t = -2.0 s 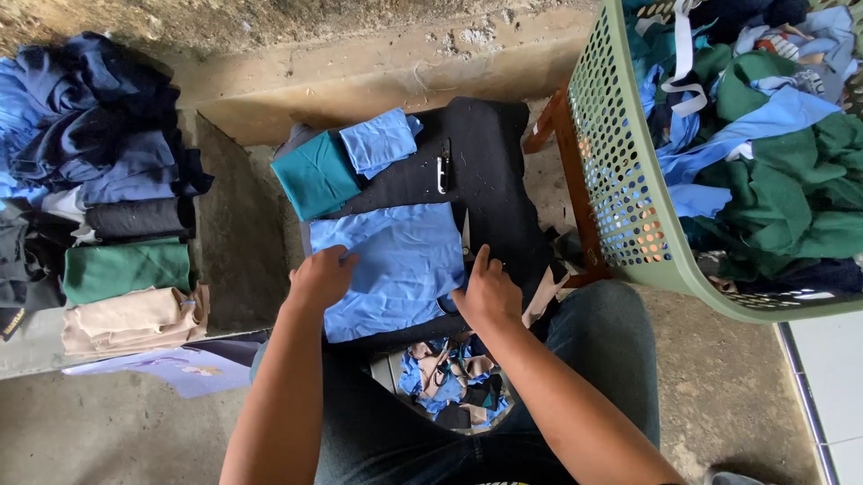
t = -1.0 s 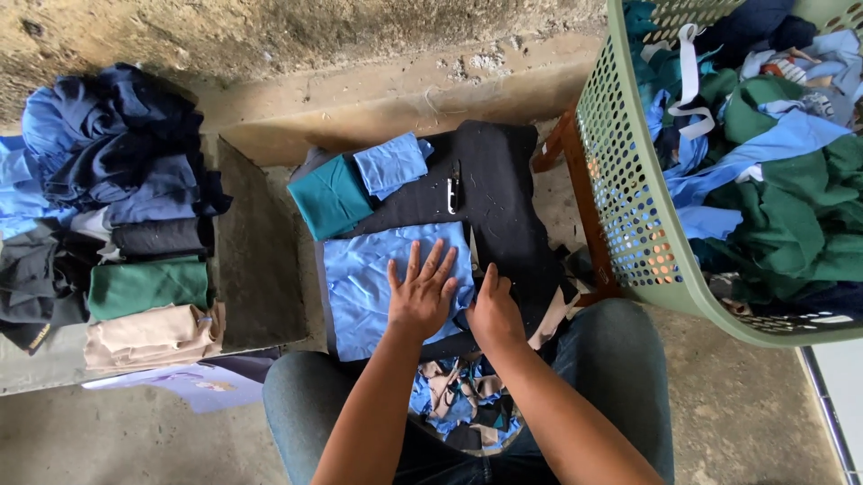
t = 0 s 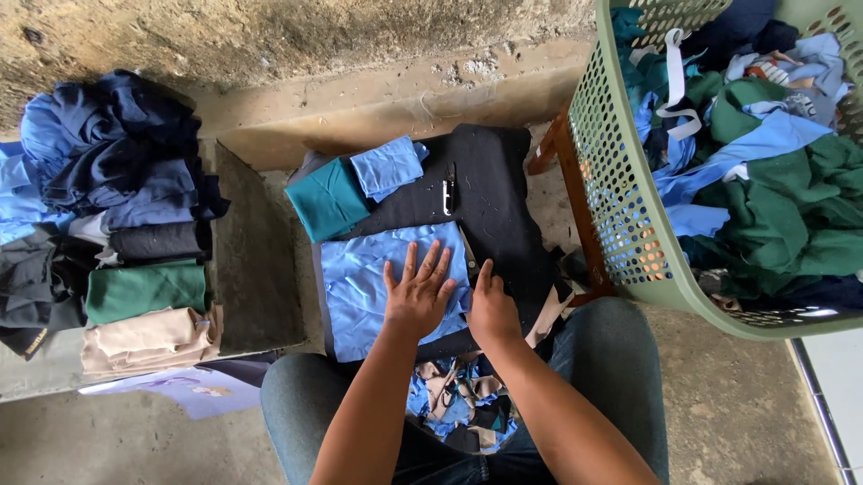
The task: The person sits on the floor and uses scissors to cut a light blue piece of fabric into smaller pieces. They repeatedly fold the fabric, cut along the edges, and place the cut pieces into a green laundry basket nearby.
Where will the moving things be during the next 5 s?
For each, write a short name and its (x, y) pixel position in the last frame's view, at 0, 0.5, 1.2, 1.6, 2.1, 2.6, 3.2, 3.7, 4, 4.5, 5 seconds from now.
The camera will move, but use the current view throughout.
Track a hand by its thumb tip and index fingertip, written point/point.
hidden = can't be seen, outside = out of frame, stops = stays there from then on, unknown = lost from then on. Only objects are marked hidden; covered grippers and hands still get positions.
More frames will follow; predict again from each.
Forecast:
black-handled scissors: (472, 268) (475, 268) (478, 266) (516, 253) (526, 261) (508, 271) (496, 289) (477, 267) (474, 242) (467, 235) (465, 238)
rectangular light blue fabric: (386, 288) (386, 288) (386, 288) (386, 288) (386, 288) (393, 278) (411, 281) (389, 282) stops
left hand: (454, 280)/(449, 249) (455, 280)/(449, 249) (458, 283)/(450, 250) (472, 316)/(452, 249) (448, 313)/(448, 292) (434, 295)/(436, 292) (407, 240)/(408, 233) (439, 269)/(439, 276) (459, 301)/(455, 285) (450, 236)/(446, 234) (444, 236)/(450, 241)
right hand: (476, 297)/(490, 263) (478, 289)/(491, 260) (477, 286)/(491, 259) (514, 270)/(528, 242) (501, 279)/(534, 246) (491, 296)/(517, 258) (479, 319)/(522, 271) (470, 282)/(502, 249) (476, 282)/(497, 246) (482, 273)/(488, 244) (486, 268)/(484, 245)

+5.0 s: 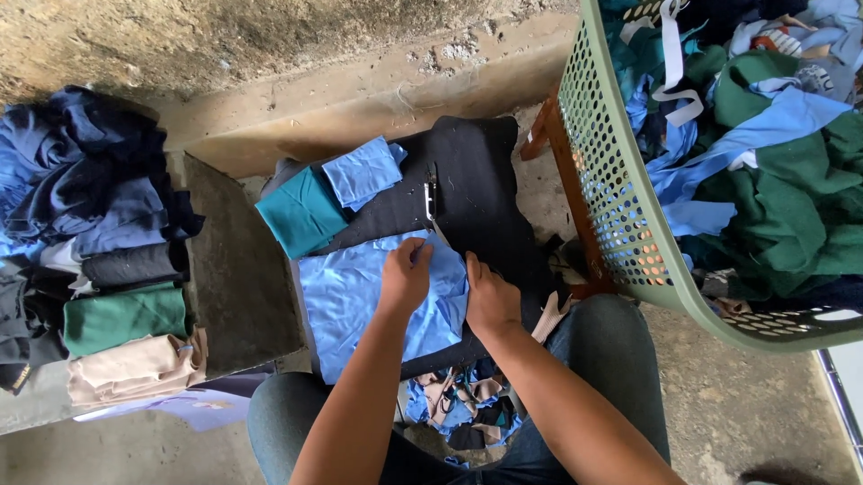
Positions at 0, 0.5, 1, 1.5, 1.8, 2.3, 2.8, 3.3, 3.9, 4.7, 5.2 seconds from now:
black-handled scissors: (449, 247) (454, 249) (508, 272) (522, 346) (522, 249) (546, 243) (451, 238) (448, 234) (448, 235) (412, 323) (468, 410)
rectangular light blue fabric: (376, 300) (375, 300) (375, 308) (375, 308) (375, 308) (375, 302) (366, 300) (364, 302) (386, 302) (346, 387) outside
triangular light blue fabric offcut: hidden hidden (464, 374) (480, 367) (496, 304) stops
left hand: (426, 246)/(433, 251) (422, 249)/(429, 253) (422, 371)/(427, 376) (444, 340)/(450, 336) (430, 271)/(439, 257) (449, 254)/(448, 260) (429, 249)/(425, 228) (431, 251)/(429, 238) (425, 249)/(428, 239) (332, 356)/(325, 373) (410, 452)/(404, 436)
right hand: (474, 277)/(470, 253) (479, 275)/(470, 247) (494, 306)/(491, 260) (507, 366)/(495, 330) (521, 266)/(520, 242) (528, 256)/(548, 238) (453, 253)/(457, 239) (449, 252)/(456, 236) (434, 256)/(452, 229) (390, 350)/(385, 300) (444, 439)/(434, 385)

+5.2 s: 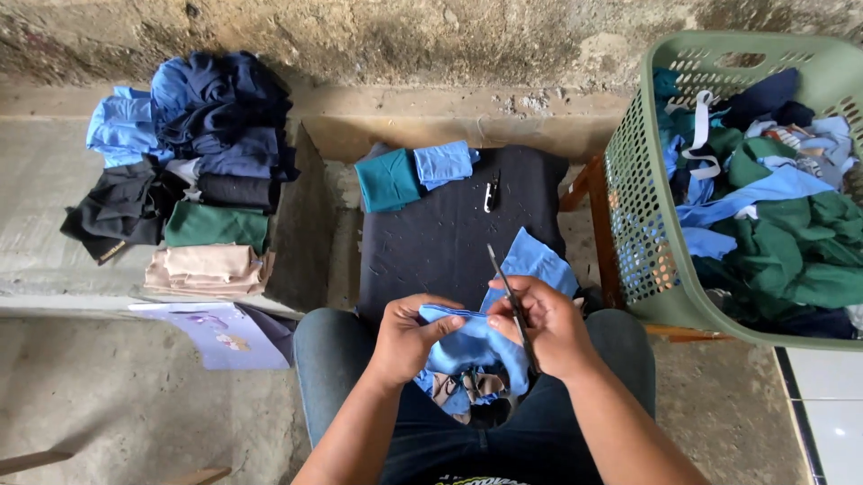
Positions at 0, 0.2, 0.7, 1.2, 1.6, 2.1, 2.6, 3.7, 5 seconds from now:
black-handled scissors: (514, 304) (516, 319) (490, 332) (440, 335) (424, 336) (436, 337) (438, 333) (438, 358) (434, 360)
rectangular light blue fabric: (469, 344) (458, 340) (445, 381) (386, 374) (377, 417) (376, 421) stops
left hand: (465, 320)/(463, 310) (478, 330)/(476, 321) (444, 371)/(438, 361) (360, 356)/(354, 368) (372, 340)/(372, 341) (396, 346)/(393, 334) (408, 339)/(409, 334) (397, 339)/(400, 335) (386, 342)/(389, 297)
right hand: (490, 324)/(493, 281) (488, 342)/(497, 291) (467, 352)/(466, 316) (414, 363)/(407, 324) (403, 350)/(404, 320) (416, 350)/(417, 319) (418, 353)/(418, 318) (421, 393)/(428, 328) (414, 390)/(423, 331)

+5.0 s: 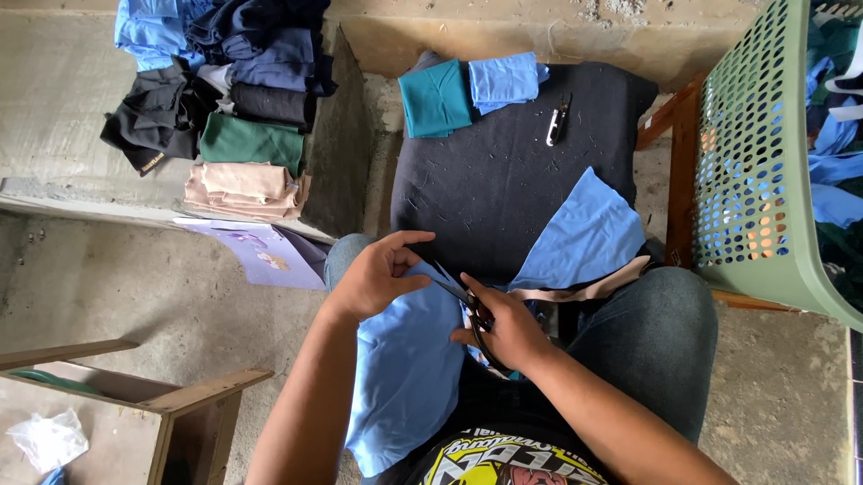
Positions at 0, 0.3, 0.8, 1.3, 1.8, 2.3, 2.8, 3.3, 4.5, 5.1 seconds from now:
left hand: (424, 284)/(429, 235) (425, 281)/(429, 234) (423, 281)/(428, 232) (422, 282)/(422, 229) (417, 282)/(417, 233) stops

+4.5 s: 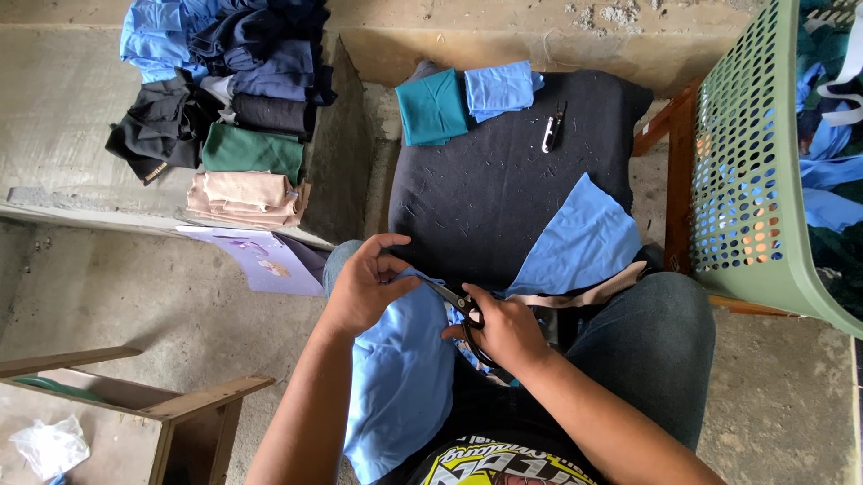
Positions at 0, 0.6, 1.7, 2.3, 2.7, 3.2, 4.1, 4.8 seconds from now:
black-handled scissors: (465, 306) (464, 307) (468, 306) (488, 305) (509, 297) (530, 278) (537, 268) (562, 244)
left hand: (414, 287)/(407, 241) (415, 289)/(409, 242) (418, 292)/(413, 243) (419, 286)/(415, 243) (421, 286)/(422, 256) (431, 267)/(437, 256) (471, 252)/(473, 251) (412, 301)/(417, 284)
right hand: (445, 331)/(463, 287) (443, 330)/(462, 278) (447, 323)/(466, 290) (466, 316)/(464, 295) (496, 313)/(502, 285) (508, 285)/(526, 267) (509, 277)/(526, 263) (544, 251)/(575, 243)

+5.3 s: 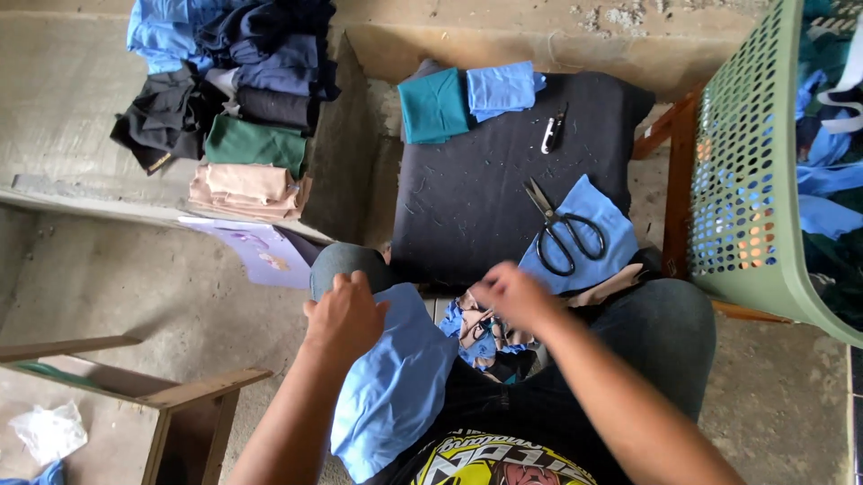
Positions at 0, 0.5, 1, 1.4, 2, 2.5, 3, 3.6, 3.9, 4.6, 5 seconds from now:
rectangular light blue fabric: (394, 380) (403, 344) (433, 259) (465, 264) (477, 266) (479, 257) (487, 256) (501, 263) (501, 256) (504, 265) (508, 256)
left hand: (389, 311)/(363, 297) (391, 292)/(386, 293) (397, 248)/(395, 238) (413, 251)/(423, 242) (415, 262)/(425, 251) (419, 285)/(422, 244) (429, 262)/(424, 251) (459, 252)/(449, 243) (454, 245)/(452, 241) (479, 286)/(469, 235) (525, 325)/(528, 263)
right hand: (470, 296)/(488, 286) (448, 301)/(449, 297) (497, 266)/(489, 255) (508, 277)/(529, 232) (534, 261)/(535, 246) (534, 281)/(530, 247) (550, 265)/(550, 249) (542, 246)/(548, 232) (543, 252)/(557, 232) (527, 257)/(539, 262) (492, 260)/(507, 258)

